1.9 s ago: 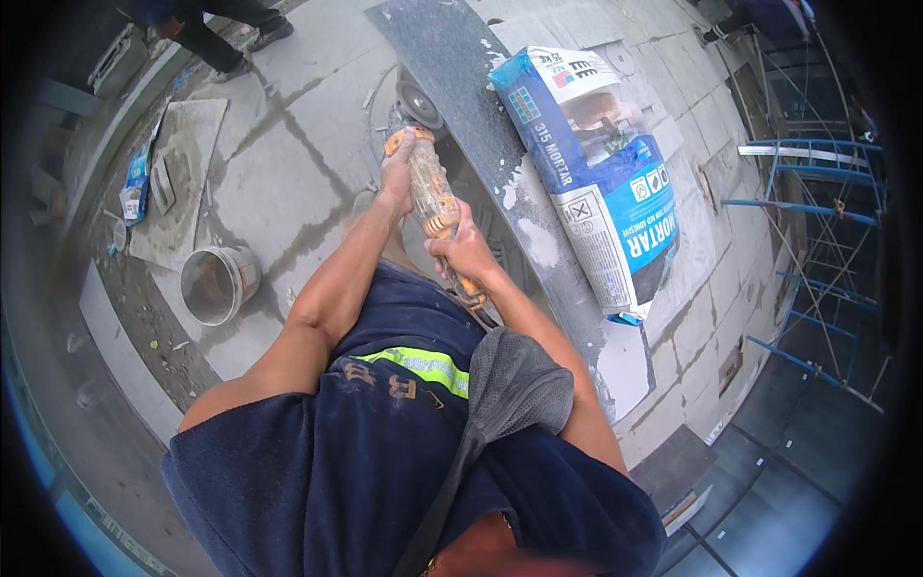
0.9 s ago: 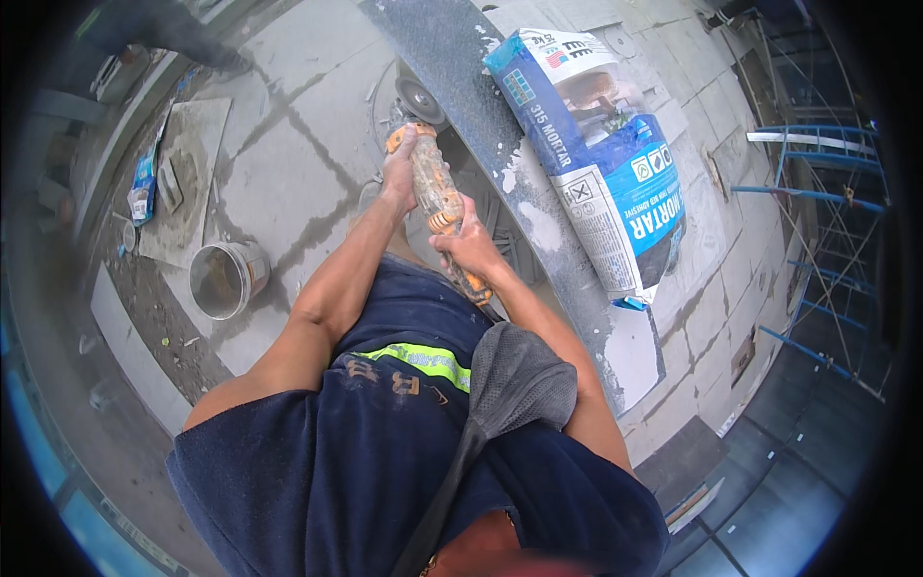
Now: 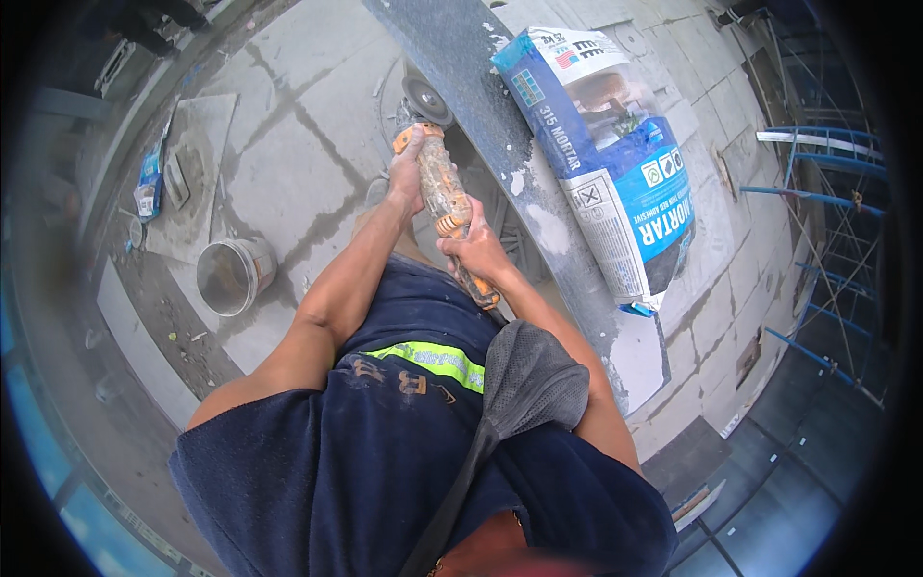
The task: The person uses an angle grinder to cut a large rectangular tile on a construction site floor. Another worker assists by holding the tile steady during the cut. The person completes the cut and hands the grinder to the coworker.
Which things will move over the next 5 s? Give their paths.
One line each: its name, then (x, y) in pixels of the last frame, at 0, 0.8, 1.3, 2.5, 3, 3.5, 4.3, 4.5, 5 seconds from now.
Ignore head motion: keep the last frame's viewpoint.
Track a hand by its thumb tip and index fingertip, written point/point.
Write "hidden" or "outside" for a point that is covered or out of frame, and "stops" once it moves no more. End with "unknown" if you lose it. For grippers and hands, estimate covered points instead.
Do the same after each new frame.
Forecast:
orange angle grinder: (443, 186) (435, 167) (442, 189) (438, 180) (445, 195) (452, 207) (438, 175) (438, 172) (448, 196)
left hand: (412, 126)/(436, 139) (404, 110)/(431, 123) (414, 131)/(438, 145) (410, 120)/(436, 134) (417, 135)/(441, 147) (425, 146)/(448, 157) (404, 118)/(435, 131) (405, 115)/(434, 128) (419, 137)/(443, 150)
right hand: (440, 242)/(463, 196) (432, 222)/(452, 177) (442, 248)/(462, 202) (436, 234)/(458, 187) (443, 252)/(467, 203) (450, 265)/(473, 215) (438, 232)/(458, 186) (437, 229)/(458, 182) (446, 255)/(467, 206)

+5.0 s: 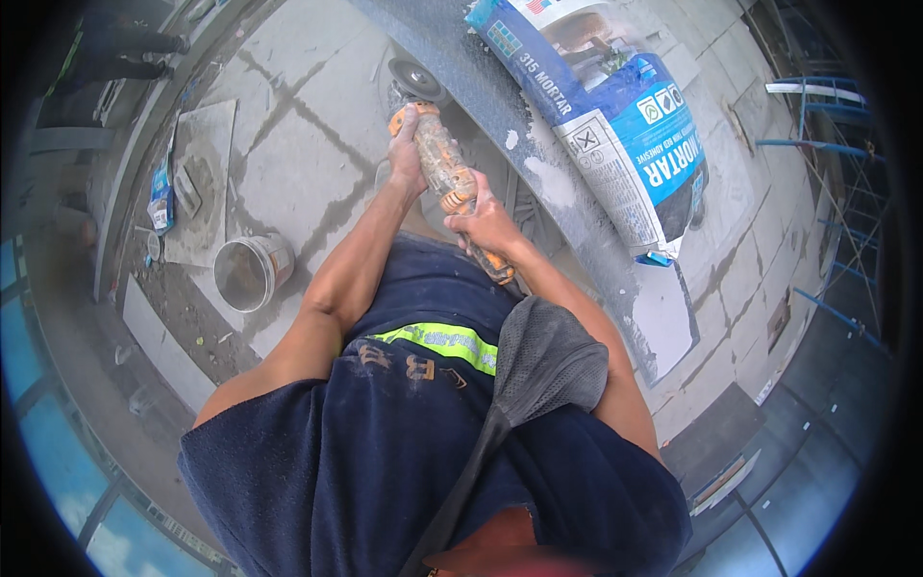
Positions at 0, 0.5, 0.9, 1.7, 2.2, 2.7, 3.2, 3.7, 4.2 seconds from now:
left hand: (407, 107)/(435, 117) (413, 116)/(441, 125) (408, 114)/(441, 124) (405, 93)/(430, 103) (416, 107)/(438, 117) (421, 118)/(444, 126) (415, 111)/(441, 119) (416, 103)/(432, 108) (431, 123)/(444, 121)
right hand: (447, 220)/(466, 169) (453, 231)/(472, 181) (453, 229)/(472, 179) (448, 202)/(463, 153) (455, 222)/(471, 173) (459, 234)/(476, 185) (454, 223)/(472, 174) (446, 207)/(464, 160) (454, 229)/(473, 178)

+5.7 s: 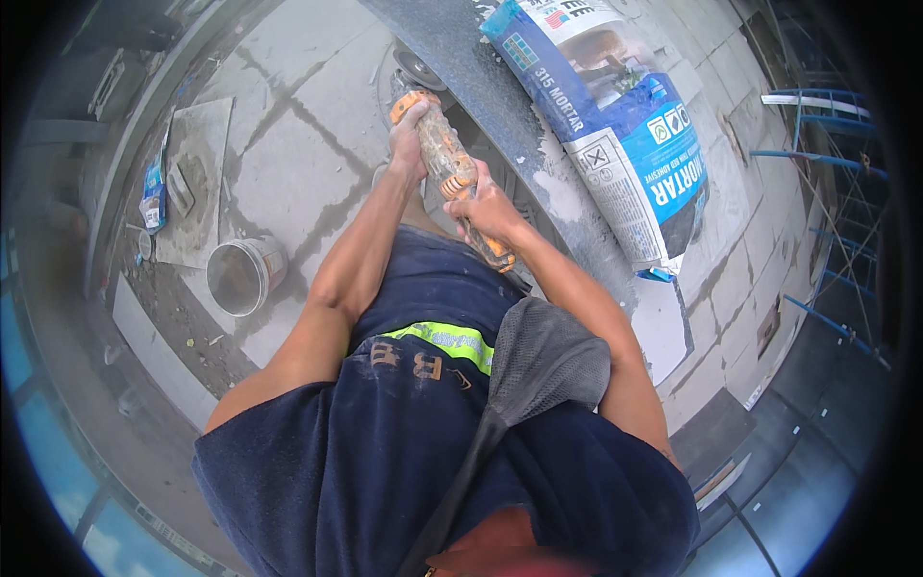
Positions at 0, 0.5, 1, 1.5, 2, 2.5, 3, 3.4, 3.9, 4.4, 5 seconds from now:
orange angle grinder: (444, 151) (456, 167) (463, 178) (468, 184) (472, 191) (457, 166) (464, 173) (468, 180) (460, 168) (459, 166) (473, 187)
left hand: (423, 103)/(436, 106) (434, 118)/(445, 120) (444, 129)/(453, 127) (447, 134)/(457, 131) (449, 139)/(462, 137) (436, 118)/(446, 117) (441, 122)/(450, 119) (448, 130)/(455, 129) (435, 119)/(447, 120) (432, 116)/(446, 116) (452, 137)/(458, 135)
right hand: (447, 207)/(464, 161) (460, 226)/(477, 175) (467, 239)/(484, 187) (473, 245)/(489, 193) (475, 251)/(492, 199) (461, 224)/(477, 174) (468, 230)/(483, 181) unknown

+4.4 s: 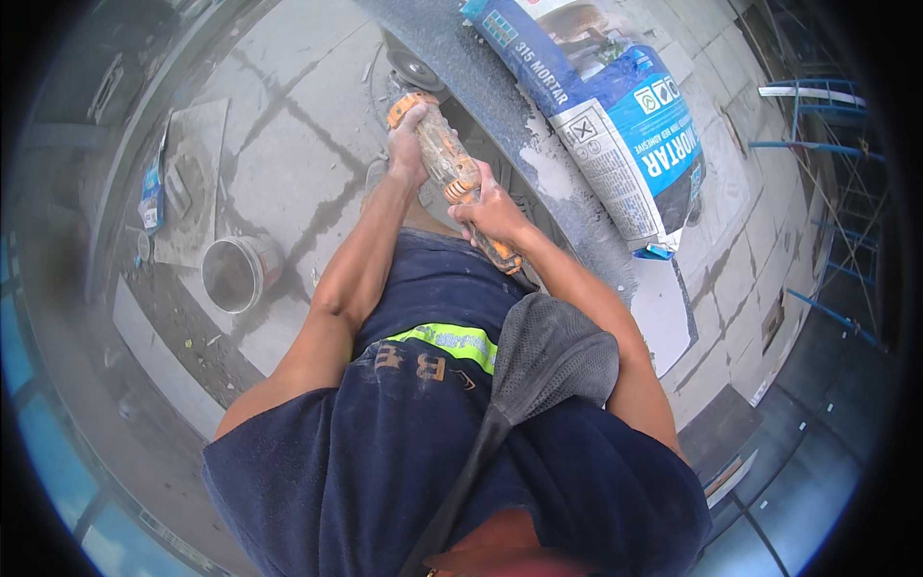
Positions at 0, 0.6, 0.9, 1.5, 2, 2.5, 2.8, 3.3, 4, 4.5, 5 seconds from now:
orange angle grinder: (446, 154) (460, 175) (463, 179) (447, 154) (455, 166) (462, 181) (464, 184) (467, 190) (445, 150) (458, 175) (465, 186)
left hand: (418, 106)/(432, 107) (437, 125)/(445, 125) (442, 130)/(448, 128) (420, 105)/(433, 106) (432, 118)/(439, 116) (441, 131)/(449, 132) (445, 134)/(452, 134) (445, 138)/(455, 138) (420, 103)/(433, 105) (437, 127)/(445, 126) (442, 136)/(452, 135)
right hand: (450, 211)/(467, 162) (465, 234)/(480, 182) (468, 239)/(485, 187) (450, 210)/(467, 162) (457, 224)/(474, 174) (466, 239)/(485, 186) (470, 243)/(486, 192) (473, 249)/(490, 197) (451, 207)/(466, 160) (463, 234)/(480, 183) (471, 245)/(488, 194)

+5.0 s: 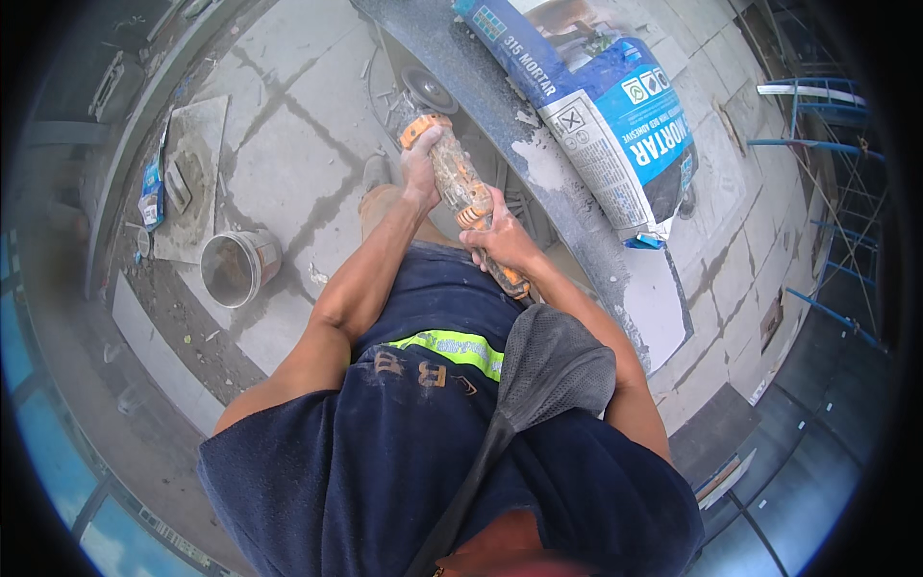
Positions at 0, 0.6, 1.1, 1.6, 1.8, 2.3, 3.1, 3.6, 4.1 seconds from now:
orange angle grinder: (457, 179) (457, 176) (447, 162) (446, 157) (452, 166) (461, 182) (446, 160) (448, 162) (458, 178)
left hand: (435, 130)/(445, 129) (436, 129)/(444, 129) (421, 114)/(436, 118) (423, 110)/(433, 112) (425, 119)/(439, 121) (433, 133)/(447, 134) (423, 111)/(434, 113) (426, 115)/(437, 116) (435, 129)/(444, 129)
right hand: (462, 236)/(480, 186) (462, 235)/(480, 185) (450, 217)/(467, 170) (448, 210)/(466, 162) (456, 223)/(473, 174) (467, 240)/(483, 190) (450, 215)/(466, 168) (455, 220)/(469, 171) (463, 236)/(479, 185)

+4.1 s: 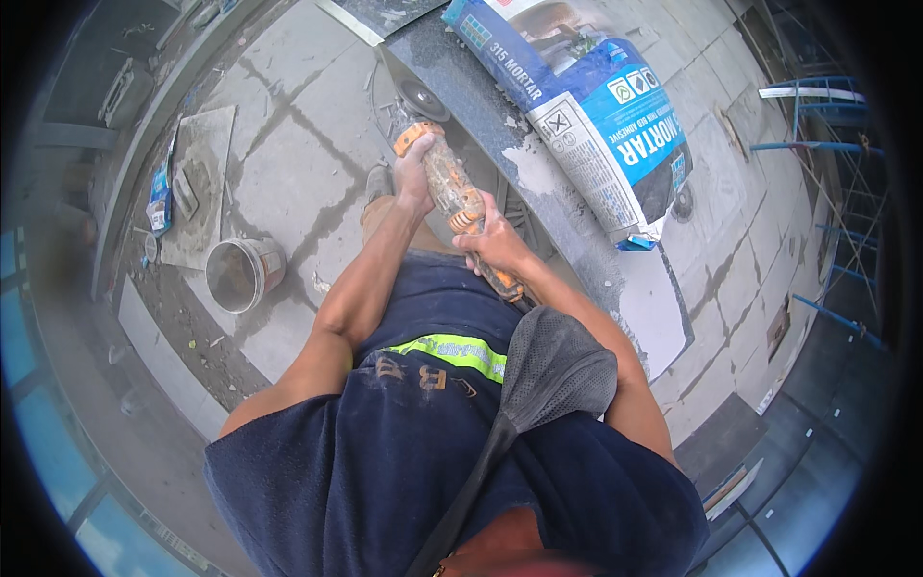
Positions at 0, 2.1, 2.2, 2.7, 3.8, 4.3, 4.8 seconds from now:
orange angle grinder: (450, 185) (333, 109) (332, 106) (315, 88) (263, 121) (176, 103) (197, 36)
left hand: (427, 137)/(438, 137) (278, 78)/(316, 73) (277, 73)/(313, 69) (264, 59)/(302, 53) (203, 110)/(241, 86) (139, 87)/(173, 63) outside
right hand: (454, 240)/(471, 191) (358, 172)/(374, 118) (352, 167)/(369, 115) (340, 144)/(357, 93) (306, 173)/(307, 112) (189, 159)/(210, 105) (164, 75)/(221, 38)

